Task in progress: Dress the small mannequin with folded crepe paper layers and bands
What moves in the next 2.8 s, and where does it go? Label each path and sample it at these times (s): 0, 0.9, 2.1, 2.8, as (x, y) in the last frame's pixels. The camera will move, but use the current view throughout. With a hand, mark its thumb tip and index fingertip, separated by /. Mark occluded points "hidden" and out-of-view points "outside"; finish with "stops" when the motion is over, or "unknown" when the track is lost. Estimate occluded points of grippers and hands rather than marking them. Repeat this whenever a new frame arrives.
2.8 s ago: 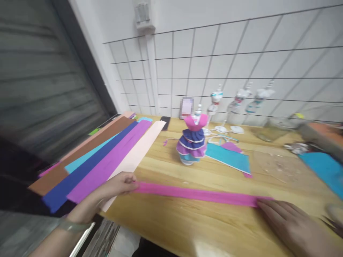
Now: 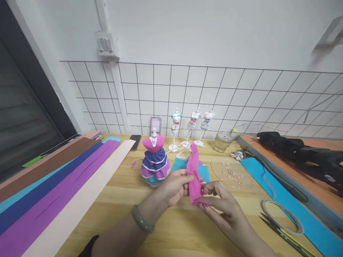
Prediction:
left hand: (199, 177)/(199, 178) (205, 187)/(202, 186) (201, 184)/(199, 185) (203, 183)/(201, 183)
right hand: (203, 204)/(195, 204) (196, 198)/(197, 214) (205, 204)/(197, 189) (204, 200)/(201, 189)

